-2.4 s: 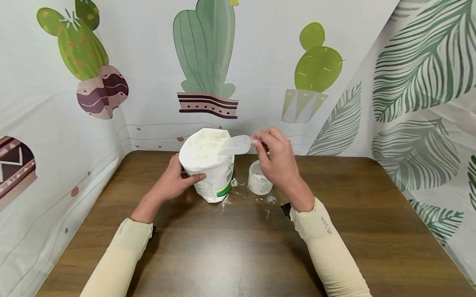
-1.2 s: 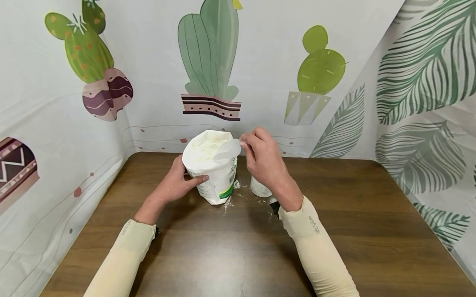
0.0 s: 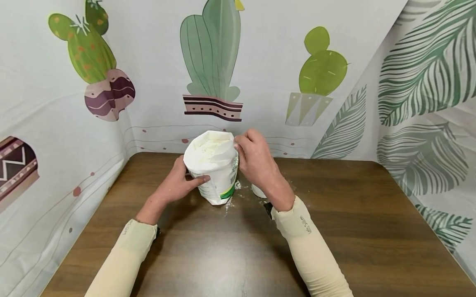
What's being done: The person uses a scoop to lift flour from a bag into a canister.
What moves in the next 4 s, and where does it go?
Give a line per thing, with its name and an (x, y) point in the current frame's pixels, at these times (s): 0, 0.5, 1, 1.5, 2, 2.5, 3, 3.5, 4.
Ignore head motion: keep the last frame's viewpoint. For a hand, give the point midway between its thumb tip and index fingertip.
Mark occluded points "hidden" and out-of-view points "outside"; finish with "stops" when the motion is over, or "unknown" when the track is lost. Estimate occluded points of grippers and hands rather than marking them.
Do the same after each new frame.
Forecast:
translucent plastic scoop: (226, 150) (223, 151) (221, 151) (217, 152) (214, 153) (211, 153) stops
right hand: (236, 143) (233, 144) (230, 145) (225, 147) (222, 149) (219, 151) stops

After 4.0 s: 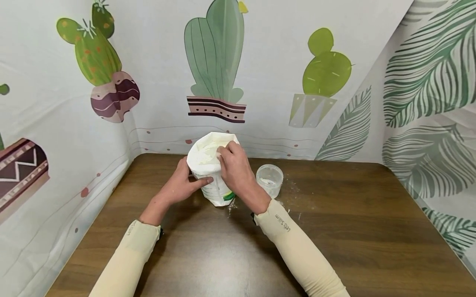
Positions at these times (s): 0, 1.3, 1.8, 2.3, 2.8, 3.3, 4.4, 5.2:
translucent plastic scoop: (212, 155) (218, 153) (221, 152) (226, 152) (230, 151) (235, 150) (252, 150) (264, 152)
right hand: (219, 153) (229, 147) (232, 147) (238, 146) (242, 146) (248, 146) (269, 147) (282, 149)

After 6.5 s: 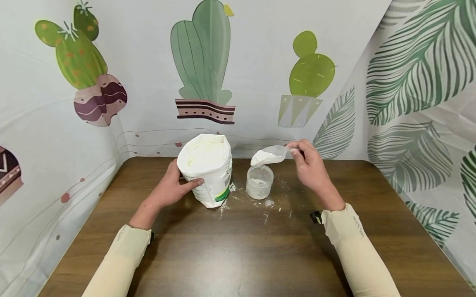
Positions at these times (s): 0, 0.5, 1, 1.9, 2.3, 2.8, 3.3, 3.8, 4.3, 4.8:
translucent plastic scoop: (274, 154) (279, 157) (279, 159) (274, 164) (273, 164) (273, 165) (272, 165) (273, 164) (276, 159) (275, 156)
right hand: (290, 148) (294, 149) (294, 152) (288, 156) (286, 156) (284, 157) (283, 156) (285, 155) (290, 151) (291, 149)

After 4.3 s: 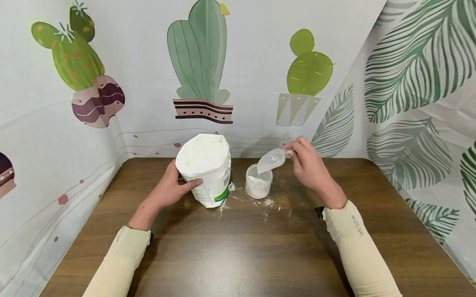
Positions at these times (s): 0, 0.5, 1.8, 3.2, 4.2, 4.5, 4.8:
translucent plastic scoop: (274, 158) (273, 155) (258, 145) (237, 139) (227, 140) (225, 141) (223, 142)
right hand: (289, 150) (289, 148) (276, 139) (249, 133) (236, 131) (234, 132) (232, 133)

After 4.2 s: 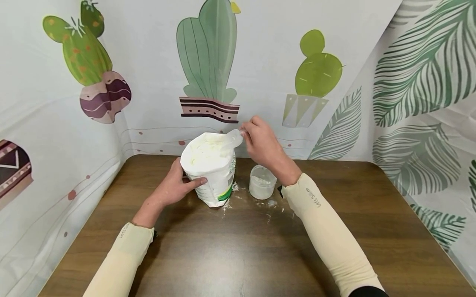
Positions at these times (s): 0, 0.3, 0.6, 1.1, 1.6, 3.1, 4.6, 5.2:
translucent plastic scoop: (234, 139) (232, 140) (230, 141) (227, 144) (222, 145) (212, 148) (217, 148) (220, 149)
right hand: (243, 131) (241, 132) (238, 133) (235, 135) (231, 138) (219, 145) (225, 141) (229, 140)

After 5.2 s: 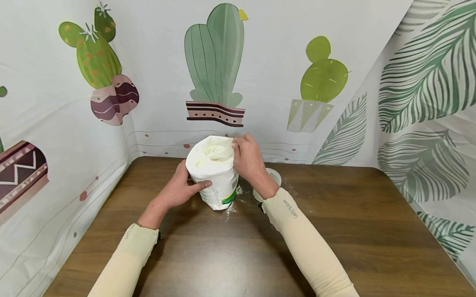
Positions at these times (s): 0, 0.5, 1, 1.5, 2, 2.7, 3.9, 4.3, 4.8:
translucent plastic scoop: (225, 152) (227, 151) (227, 151) (230, 152) (234, 151) (241, 152) (259, 156) (266, 157) (273, 159)
right hand: (234, 143) (237, 142) (239, 143) (242, 144) (248, 146) (257, 148) (276, 153) (284, 154) (292, 157)

